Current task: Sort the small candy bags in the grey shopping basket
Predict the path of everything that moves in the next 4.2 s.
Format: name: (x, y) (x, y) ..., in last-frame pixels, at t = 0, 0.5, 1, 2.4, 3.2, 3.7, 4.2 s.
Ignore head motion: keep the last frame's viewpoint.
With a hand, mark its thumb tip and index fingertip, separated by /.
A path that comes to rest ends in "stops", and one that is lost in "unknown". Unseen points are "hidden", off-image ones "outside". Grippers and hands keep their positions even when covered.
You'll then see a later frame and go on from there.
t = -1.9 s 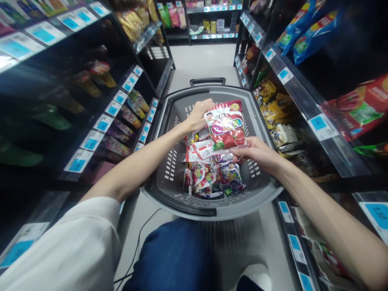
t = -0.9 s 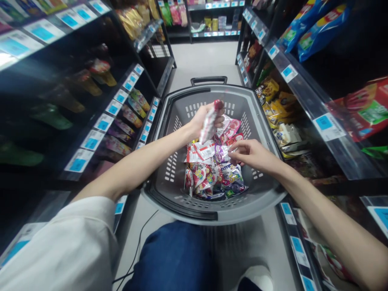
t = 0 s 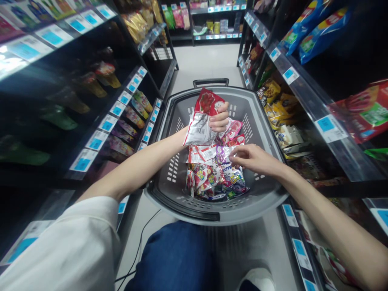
red strawberry candy bag: (204, 117) (231, 131) (232, 126) (234, 141) (233, 143) (257, 114) (385, 272)
left hand: (217, 100)/(222, 106) (228, 110)/(229, 115) (225, 105)/(226, 111) (239, 133)/(237, 126) (238, 138)/(235, 135) (241, 119)/(243, 122) (249, 135)/(244, 141)
right hand: (228, 159)/(229, 161) (230, 158)/(233, 140) (232, 150)/(238, 138) (232, 147)/(232, 136) (228, 150)/(230, 142) (253, 130)/(255, 117) (356, 263)/(361, 238)

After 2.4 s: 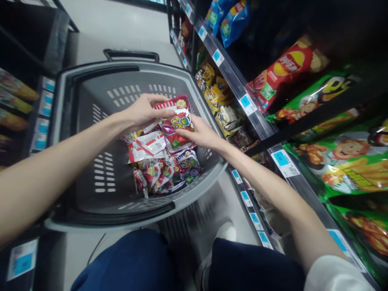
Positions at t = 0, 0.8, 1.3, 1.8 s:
red strawberry candy bag: (176, 124) (176, 127) (189, 92) (275, 186)
left hand: (178, 114)/(176, 108) (179, 120)/(177, 118) (172, 97)/(180, 102) (189, 115)/(187, 123)
right hand: (175, 131)/(173, 119) (171, 135)/(173, 126) (187, 109)/(188, 95) (263, 189)/(267, 173)

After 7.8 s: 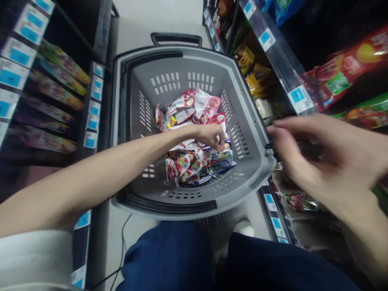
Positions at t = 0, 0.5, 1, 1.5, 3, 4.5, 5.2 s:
blue and white blueberry candy bag: (221, 151) (215, 145) (221, 142) (212, 145) (213, 147) stops
left hand: (217, 150)/(220, 151) (220, 140)/(224, 130) (224, 135)/(223, 132) (218, 141)/(208, 137) (216, 145)/(213, 142) stops
right hand: (255, 121)/(251, 119) (222, 134)/(224, 117) (234, 122)/(237, 112) (223, 129)/(227, 124) (218, 140)/(224, 140) stops

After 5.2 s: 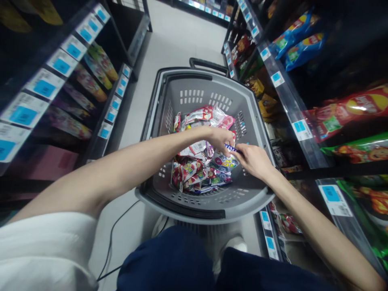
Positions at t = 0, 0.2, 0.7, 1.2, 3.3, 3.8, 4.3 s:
blue and white blueberry candy bag: (226, 158) (225, 159) (225, 160) (225, 160) (258, 112) (249, 120) (239, 134)
left hand: (227, 157)/(226, 155) (227, 157)/(226, 155) (226, 157)/(225, 155) (227, 158)/(224, 154) (268, 89)/(241, 95) (254, 113)/(237, 106) (243, 147)/(236, 129)
right hand: (231, 152)/(236, 153) (231, 153)/(235, 153) (231, 152)/(235, 154) (231, 153)/(236, 154) (257, 144)/(248, 134) (253, 142)/(244, 133) (243, 147)/(233, 135)

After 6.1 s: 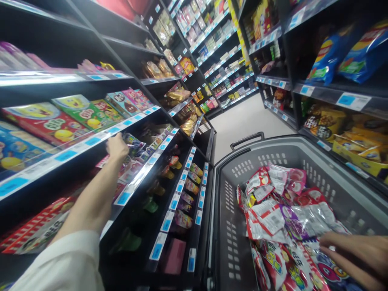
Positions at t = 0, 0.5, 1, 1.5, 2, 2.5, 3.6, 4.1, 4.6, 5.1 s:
second blue and white blueberry candy bag: (332, 268) (332, 268) (332, 268) (332, 268) (332, 268) (329, 280) (326, 268) (323, 261) (330, 252) (335, 265)
left hand: (125, 144)/(122, 137) (133, 147)/(131, 142) (151, 145)/(151, 146) (287, 221)/(290, 212) (308, 255)/(319, 255) (313, 264)/(324, 261) (311, 267)/(318, 265) (312, 267)/(330, 268) (327, 276)/(342, 267) (324, 282)/(341, 279)

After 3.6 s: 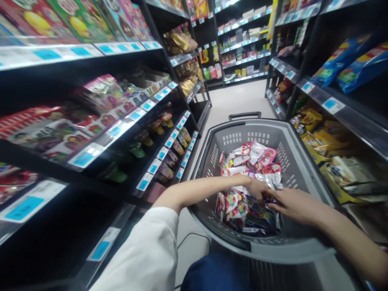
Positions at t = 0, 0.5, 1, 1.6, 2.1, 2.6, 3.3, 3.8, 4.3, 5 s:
second blue and white blueberry candy bag: (262, 212) (262, 210) (268, 204) (268, 211) (268, 211) (269, 194) (268, 185) (269, 182) (273, 156) (269, 166)
left hand: (257, 204)/(262, 203) (257, 205)/(267, 206) (265, 206)/(274, 203) (262, 208)/(272, 207) (262, 213)/(272, 212) (269, 188)/(273, 184) (275, 173)/(277, 173) (276, 171)/(272, 169) (272, 143)/(268, 143) (256, 155)/(259, 151)

